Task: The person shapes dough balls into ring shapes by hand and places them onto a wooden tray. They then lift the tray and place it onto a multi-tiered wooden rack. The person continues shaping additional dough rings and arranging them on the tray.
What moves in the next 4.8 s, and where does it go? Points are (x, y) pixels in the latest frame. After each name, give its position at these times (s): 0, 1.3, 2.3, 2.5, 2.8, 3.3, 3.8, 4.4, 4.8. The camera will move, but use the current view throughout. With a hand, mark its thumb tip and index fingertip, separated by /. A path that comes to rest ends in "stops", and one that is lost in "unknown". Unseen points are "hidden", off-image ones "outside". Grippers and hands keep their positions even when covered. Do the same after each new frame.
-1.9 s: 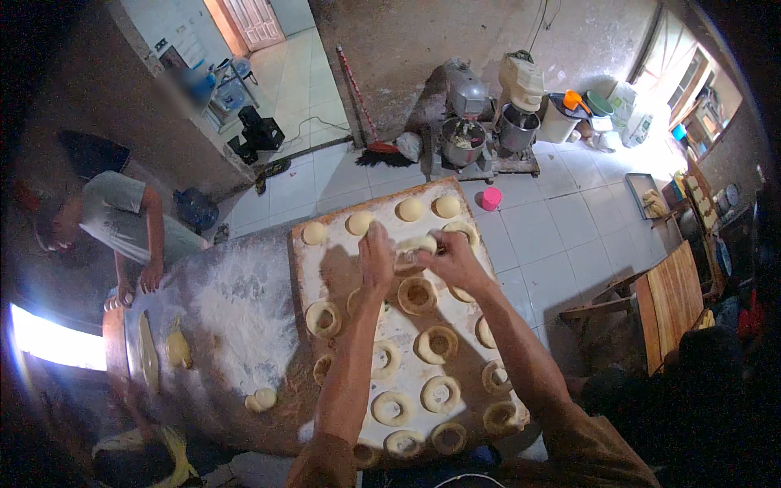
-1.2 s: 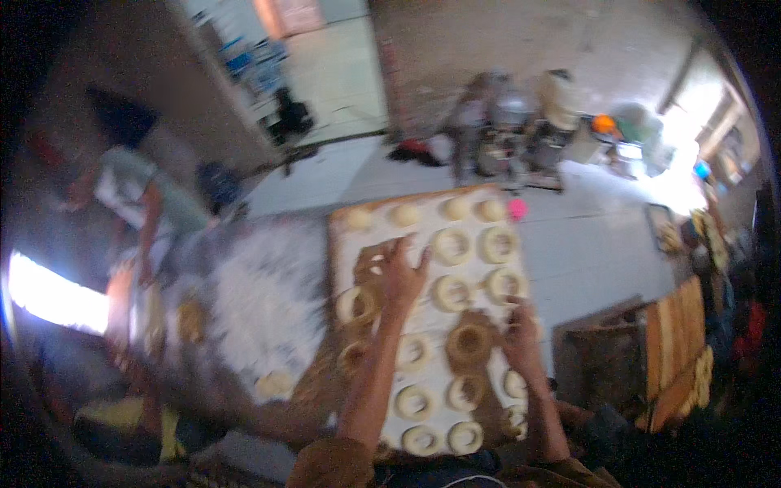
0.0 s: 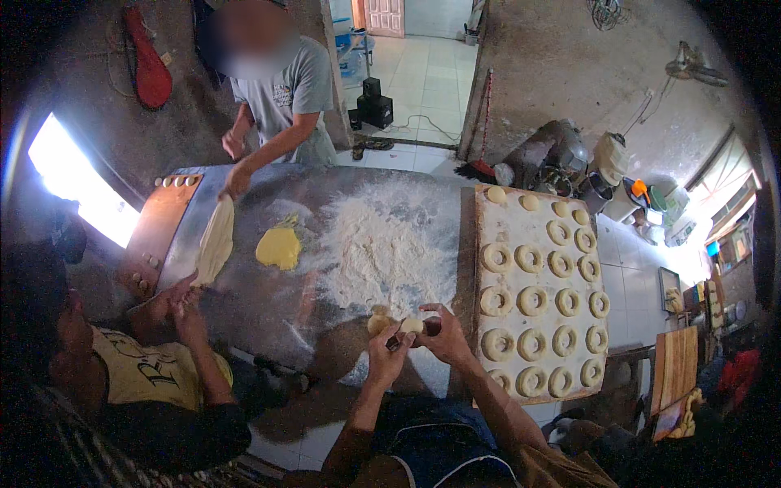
pale dough piece: (411, 326) (486, 303) (529, 245) (527, 243) (525, 227) stops
pale dough piece: (378, 325) (378, 325) (378, 325) (378, 325) (378, 325) (378, 325) (382, 324) (400, 320) (401, 335)
left hand: (411, 334)/(403, 324) (457, 283)/(469, 291) (514, 224)/(520, 233) (517, 231)/(513, 229) (507, 214)/(501, 213) (486, 253)/(479, 243) (384, 327)/(370, 320) (403, 329)/(394, 320) (392, 341)/(389, 323)
right hand: (414, 334)/(423, 310) (501, 293)/(489, 305) (533, 245)/(531, 250) (539, 238)/(539, 238) (543, 242)/(560, 221) (577, 311)/(581, 290) (485, 327)/(481, 312) (403, 331)/(415, 303) (409, 319)/(405, 303)

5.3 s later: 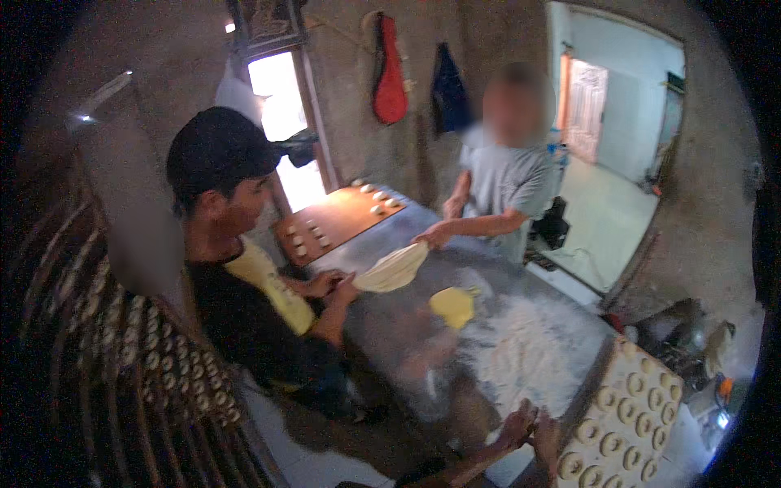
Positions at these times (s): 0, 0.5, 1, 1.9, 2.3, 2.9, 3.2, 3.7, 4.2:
pale dough piece: (532, 427) (556, 438) (593, 438) (618, 388) (610, 369) stops
pale dough piece: (628, 349) (628, 349) (628, 349) (628, 349) (628, 349) (624, 344) (597, 366) (496, 398) (497, 396)
pale dough piece: (648, 365) (648, 365) (648, 365) (648, 365) (648, 365) (638, 359) (621, 378) (519, 401) (523, 408)
left hand: (529, 413)/(533, 416) (552, 417)/(556, 424) (585, 421)/(585, 425) (593, 382)/(590, 372) (601, 359)/(598, 351) (622, 350)/(616, 337) (592, 370)/(584, 354) (508, 406)/(498, 397) (522, 411)/(520, 401)
right hand: (533, 426)/(535, 422) (561, 437)/(561, 431) (597, 436)/(590, 433) (629, 384)/(620, 395) (626, 385)/(639, 372) (630, 363)/(641, 356) (615, 386)/(622, 374) (525, 402)/(534, 396) (524, 416)/(543, 398)

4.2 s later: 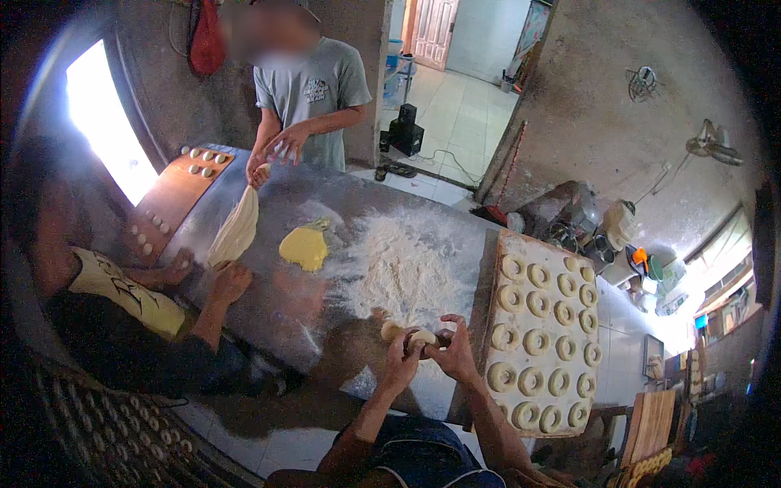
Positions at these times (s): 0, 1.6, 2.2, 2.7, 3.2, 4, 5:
pale dough piece: (422, 338) (486, 317) (525, 259) (513, 241) stops
pale dough piece: (570, 262) (570, 262) (570, 262) (569, 261) (568, 259) (427, 316) hidden
left hand: (423, 341)/(417, 331) (477, 304)/(479, 304) (499, 247)/(503, 251) (492, 234)/(485, 232) (460, 277)/(449, 275) (409, 326)/(406, 321) (415, 300)/(413, 293)
right hand: (427, 346)/(440, 322) (495, 310)/(489, 310) (539, 253)/(533, 268) (545, 261)/(554, 256) (558, 265)/(566, 260) (424, 317)/(435, 304) (435, 324)/(425, 333)

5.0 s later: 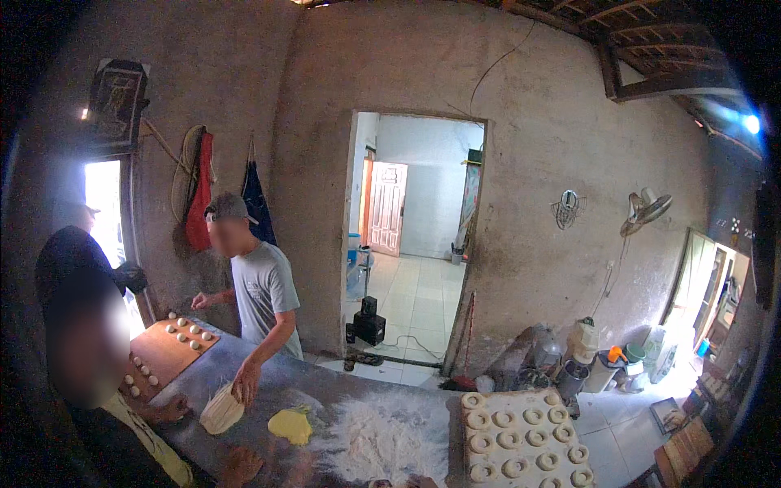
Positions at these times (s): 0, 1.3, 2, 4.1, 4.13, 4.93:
pale dough piece: hidden (447, 486) (483, 432) (499, 399) stops
pale dough piece: (552, 399) (552, 399) (552, 399) (419, 480) (420, 480) (428, 482)
left hand: (392, 458)/(390, 454) (419, 452)/(413, 445) (473, 434)/(468, 428) (413, 484)/(400, 478) (412, 484)/(400, 477) (424, 477)/(427, 474)
right hand: (415, 475)/(407, 484) outside (494, 423)/(496, 431) (414, 487)/(426, 472) (413, 487)/(424, 471) (435, 481)/(431, 486)

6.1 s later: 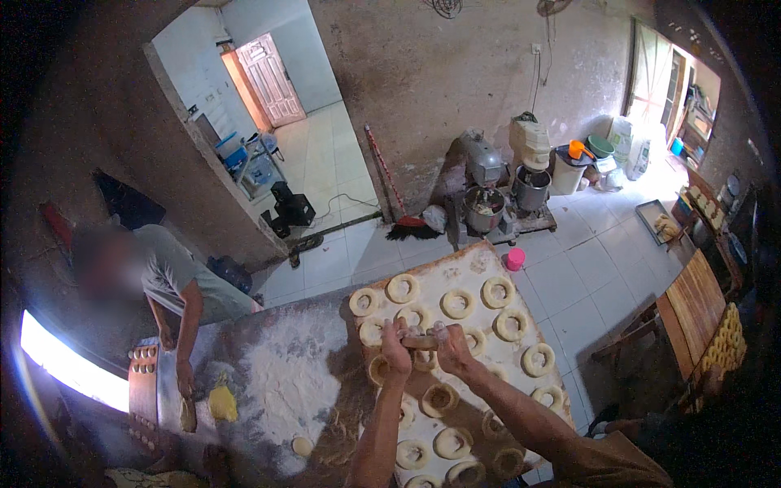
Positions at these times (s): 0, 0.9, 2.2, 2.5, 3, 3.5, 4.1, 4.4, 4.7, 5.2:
pale dough piece: (301, 447) (301, 447) (309, 443) (309, 448) (307, 458) (349, 427) (389, 383) (429, 345) (450, 308) (470, 270)
pale dough piece: (420, 342) (444, 267) (440, 273) stops
left hand: (402, 321)/(415, 328) (424, 250)/(418, 257) (309, 445)/(302, 436) (303, 455)/(307, 446) (311, 463)/(305, 447) (323, 431)/(335, 434) (371, 366)/(386, 365) (405, 333)/(416, 333) (431, 293)/(442, 300) (452, 253)/(464, 260)
right hand: (423, 339)/(434, 344) (449, 272)/(459, 259) (335, 449)/(333, 438) (318, 454)/(317, 442) (310, 466)/(305, 442) (347, 430)/(353, 421) (402, 384)/(411, 386) (435, 343)/(439, 341) (454, 304)/(459, 306) (473, 267)/(473, 277)

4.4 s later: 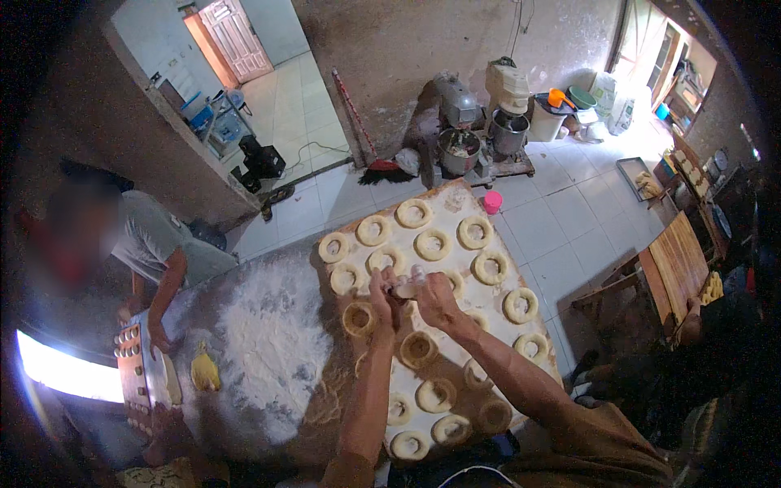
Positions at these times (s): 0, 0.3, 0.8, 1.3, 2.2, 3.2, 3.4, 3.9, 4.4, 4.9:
wooden tray of dough rings: (437, 320) (437, 320) (437, 320) (437, 320) (434, 310) (435, 325) (402, 377) (282, 414) (305, 481) outside
dough ring: (433, 244) (433, 244) (433, 244) (433, 244) (433, 244) (426, 227) (376, 255) (187, 368) outside hidden
pale dough piece: (386, 261) (386, 261) (386, 261) (386, 261) (386, 261) (370, 254) (319, 287) (178, 402) outside hidden
pale dough piece: (347, 278) (347, 278) (347, 278) (347, 278) (347, 278) (328, 272) (282, 305) (173, 430) outside hidden
pale dough piece: (403, 290) (423, 249) (443, 208) (449, 201) (455, 195) (443, 184) (387, 207) (154, 354) outside hidden
pale dough piece: (334, 248) (334, 248) (334, 248) (334, 248) (334, 248) (310, 241) (254, 280) (141, 415) outside hidden
pale dough piece: (373, 231) (373, 231) (373, 231) (373, 231) (373, 231) (352, 218) (293, 249) (145, 385) outside hidden
pale dough piece: (414, 213) (414, 213) (414, 213) (414, 213) (414, 213) (398, 194) (343, 217) (149, 355) outside hidden
left hand: (376, 279)/(389, 279) (401, 235)/(414, 241) (422, 192)/(435, 198) (433, 182)/(422, 185) (390, 251)/(379, 242) (367, 429)/(370, 416) (397, 462)/(386, 452) outside outside outside
right hand: (408, 289)/(413, 286) (426, 245)/(432, 247) (445, 205)/(446, 217) (477, 213)/(491, 193) (554, 364)/(553, 366) (582, 319)/(564, 326) (561, 339)/(546, 349) (396, 422)/(406, 421) (412, 454)/(422, 449) (473, 470)/(474, 464)

